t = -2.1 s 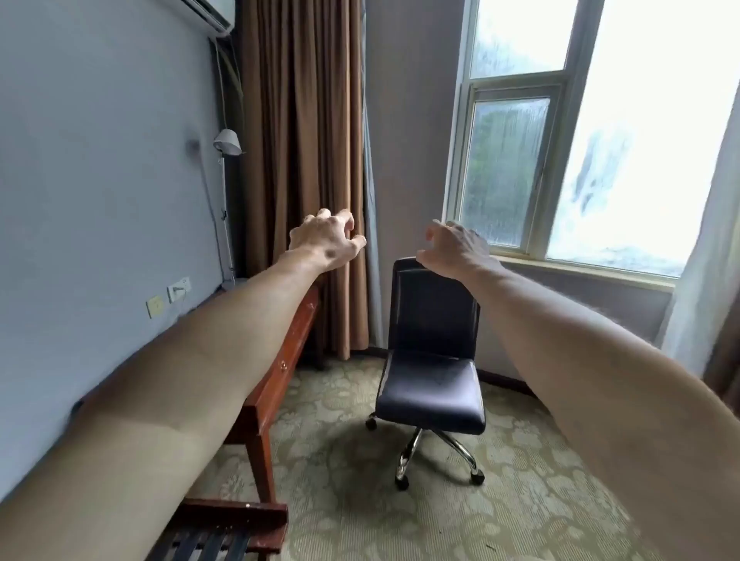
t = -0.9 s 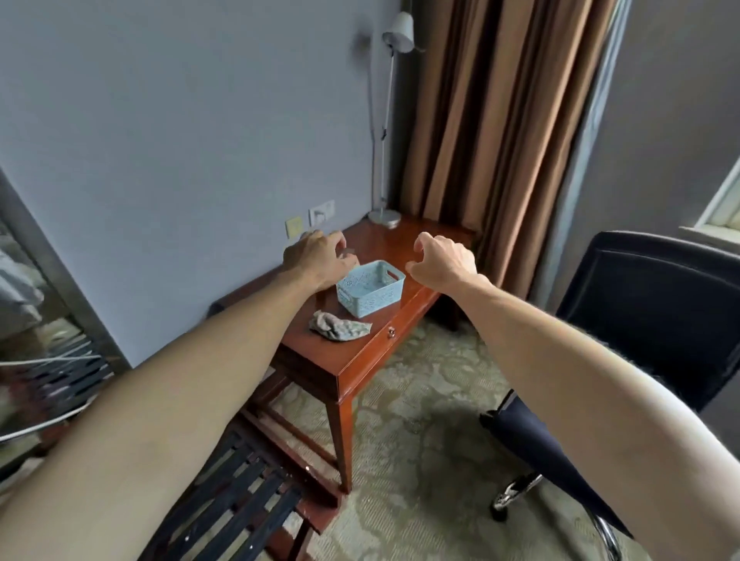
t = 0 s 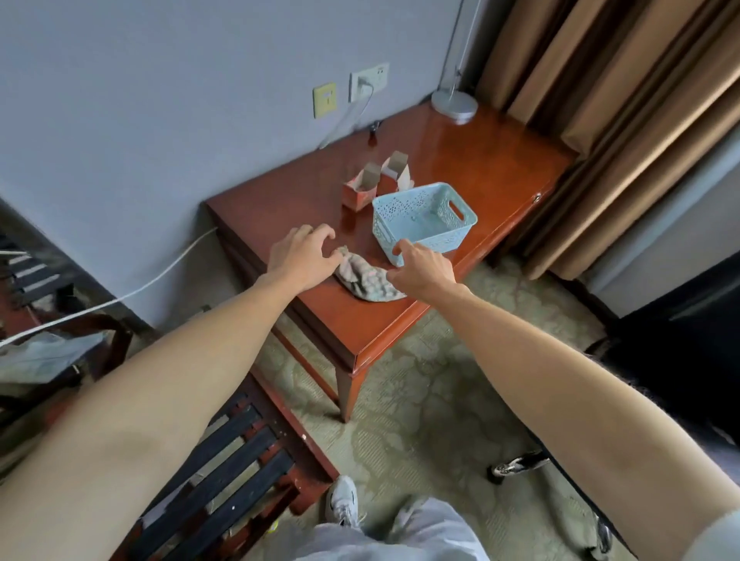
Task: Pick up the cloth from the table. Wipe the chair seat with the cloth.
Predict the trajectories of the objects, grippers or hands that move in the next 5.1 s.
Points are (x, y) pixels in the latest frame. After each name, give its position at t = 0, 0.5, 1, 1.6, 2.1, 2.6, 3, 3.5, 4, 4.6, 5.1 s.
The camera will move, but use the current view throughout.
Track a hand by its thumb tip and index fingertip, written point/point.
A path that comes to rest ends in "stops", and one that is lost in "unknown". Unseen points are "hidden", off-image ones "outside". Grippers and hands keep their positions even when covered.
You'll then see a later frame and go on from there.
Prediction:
pink and green striped cloth: (368, 278) (368, 278) (365, 276) (383, 287) (447, 275) (577, 329) (698, 411) outside outside outside outside
left hand: (340, 247)/(332, 236) (349, 261)/(343, 251) (355, 266)/(347, 249) (360, 272)/(367, 274) (426, 251)/(435, 251) (566, 301)/(587, 307) (709, 377)/(732, 384) outside outside outside outside
right hand: (393, 271)/(397, 251) (384, 284)/(387, 269) (377, 288)/(380, 278) (410, 283)/(409, 282) (477, 279)/(480, 275) (604, 348)/(602, 344) (736, 432)/outside outside outside outside outside

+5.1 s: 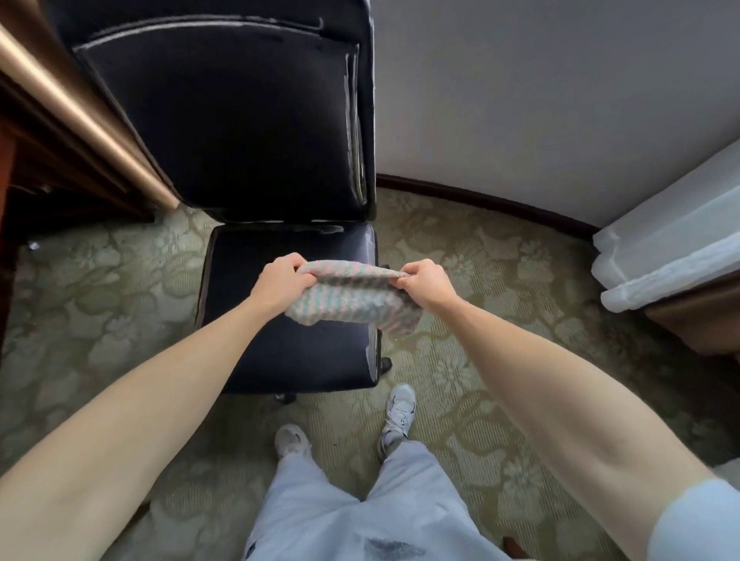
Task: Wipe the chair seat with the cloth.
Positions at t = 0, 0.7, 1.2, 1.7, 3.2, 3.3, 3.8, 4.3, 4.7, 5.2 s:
pink and green striped cloth: (353, 296) (343, 303) (342, 299) (337, 303) (348, 292) (348, 294) (359, 281) (362, 281) (362, 262) (359, 272)
left hand: (313, 277)/(312, 275) (317, 293)/(314, 295) (323, 282)/(319, 285) (313, 286)/(304, 278) (325, 275)/(322, 254) (329, 275)/(327, 254) (346, 282)/(334, 258) (355, 289)/(345, 259) (351, 286)/(341, 253) (346, 278)/(340, 254)
right hand: (391, 280)/(392, 286) (369, 281)/(377, 285) (357, 270)/(363, 256) (335, 282)/(338, 272) (338, 293)/(352, 268) (340, 294)/(355, 269) (359, 279)/(371, 260) (362, 279)/(368, 260) (364, 264)/(370, 246) (358, 275)/(367, 252)

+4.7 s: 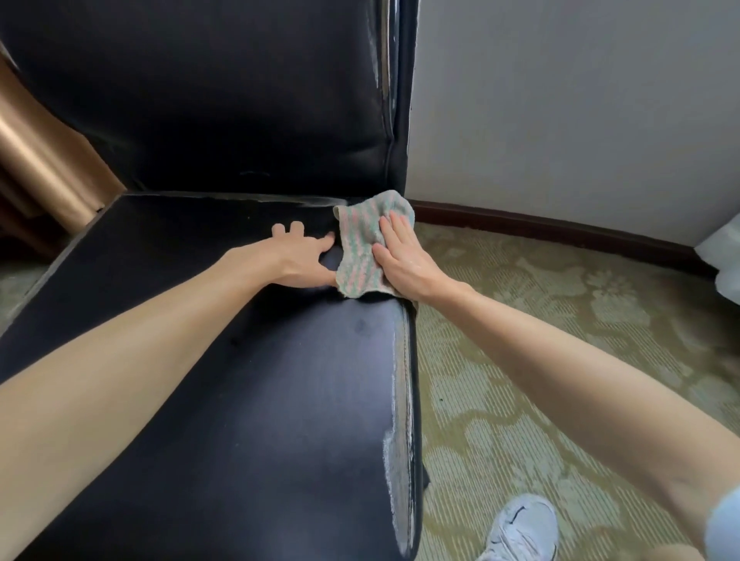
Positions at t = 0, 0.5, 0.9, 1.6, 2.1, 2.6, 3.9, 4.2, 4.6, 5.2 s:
pink and green striped cloth: (372, 246) (367, 265) (364, 252) (376, 263) (372, 247) (379, 288) (391, 272) (389, 283) (386, 306) (389, 302)
left hand: (352, 282)/(330, 234) (342, 275)/(329, 241) (332, 230)/(320, 221) (350, 258)/(333, 227) (343, 257)/(330, 229) (344, 264)/(335, 233) (353, 293)/(345, 253) (365, 306)/(345, 258) (365, 308)/(346, 262) (351, 288)/(344, 258)
right hand: (377, 244)/(386, 218) (365, 264)/(381, 229) (368, 252)/(367, 221) (370, 246)/(381, 218) (365, 228)/(375, 202) (371, 267)/(379, 232) (387, 262)/(401, 232) (390, 270)/(407, 239) (383, 286)/(406, 251) (380, 290)/(401, 248)

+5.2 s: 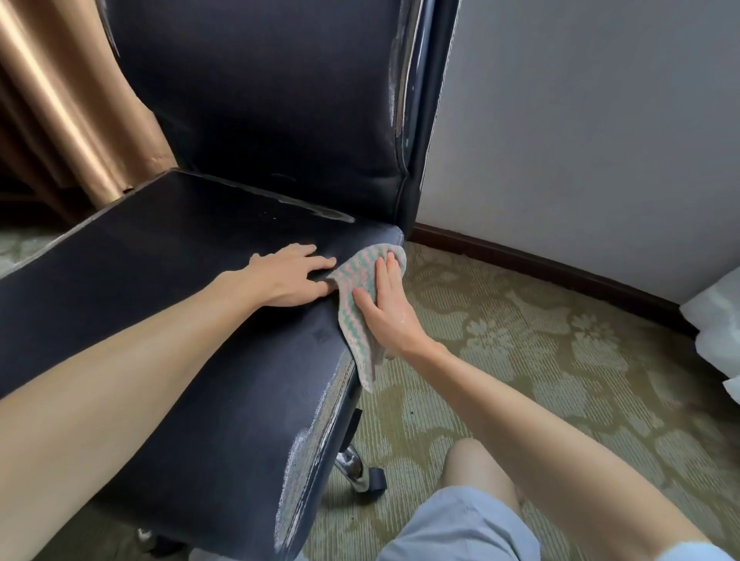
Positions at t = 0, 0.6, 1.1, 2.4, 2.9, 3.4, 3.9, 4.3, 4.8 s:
pink and green striped cloth: (364, 301) (369, 259) (361, 300) (362, 292) (361, 305) (363, 295) (362, 292) (360, 304) (354, 317)
left hand: (332, 283)/(332, 257) (346, 282)/(332, 249) (345, 287)/(332, 251) (338, 299)/(322, 255) (336, 298)/(321, 257) (337, 298)/(320, 254) (337, 319)/(324, 261) stops
right hand: (357, 288)/(383, 255) (367, 247)/(385, 227) (363, 288)/(372, 260) (364, 298)/(360, 270) (367, 312)/(367, 280) (367, 302)/(364, 273) (367, 297)/(368, 268) (365, 311)/(365, 278) (354, 322)/(357, 284)

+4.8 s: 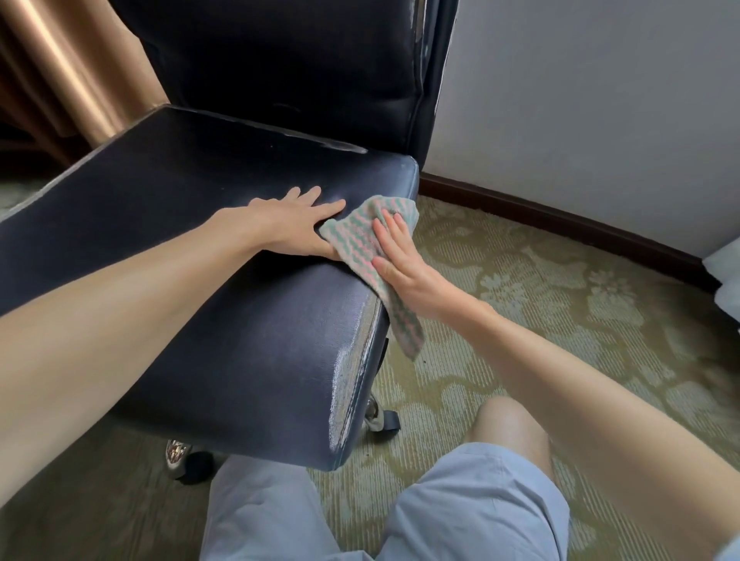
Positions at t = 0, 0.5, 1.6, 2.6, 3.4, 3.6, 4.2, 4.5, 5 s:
pink and green striped cloth: (375, 252) (364, 290) (375, 263) (374, 260) (372, 251) (354, 285) (330, 339) (350, 310) (372, 299)
left hand: (356, 255)/(341, 200) (346, 255)/(339, 202) (345, 263)/(329, 208) (344, 267)/(332, 209) (324, 311)/(322, 231) (321, 313)/(311, 234) (288, 336)/(303, 247) (315, 326)/(316, 240) (340, 322)/(336, 251)
right hand: (375, 257)/(378, 219) (365, 293)/(376, 246) (377, 271)/(379, 230) (379, 268)/(384, 235) (368, 254)/(379, 224) (357, 299)/(368, 259) (322, 343)/(342, 291) (350, 316)/(362, 273) (374, 308)/(386, 267)

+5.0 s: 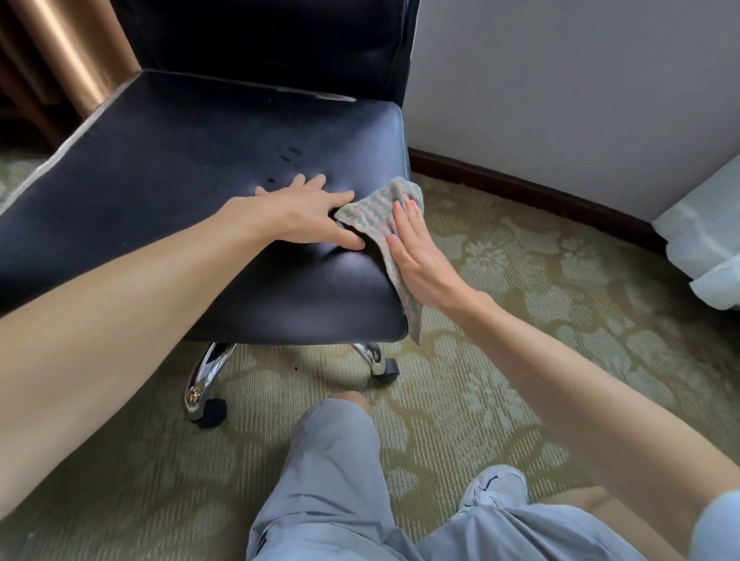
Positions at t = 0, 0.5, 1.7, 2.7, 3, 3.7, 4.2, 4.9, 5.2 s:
pink and green striped cloth: (386, 229) (391, 238) (379, 224) (340, 313) (346, 304) (367, 266) (353, 279) (372, 237) (374, 230)
left hand: (362, 244)/(351, 191) (368, 244)/(355, 191) (320, 265)/(330, 211) (324, 267)/(332, 209) (327, 263)/(335, 208) (333, 260)/(339, 206) (316, 268)/(327, 214) (363, 170)/(378, 147) (376, 166)/(387, 151)
right hand: (390, 234)/(398, 202) (397, 239)/(406, 209) (380, 232)/(388, 198) (332, 351)/(341, 295) (349, 318)/(349, 276) (372, 256)/(386, 227) (353, 258)/(380, 229) (381, 211)/(402, 194) (388, 202)/(406, 187)

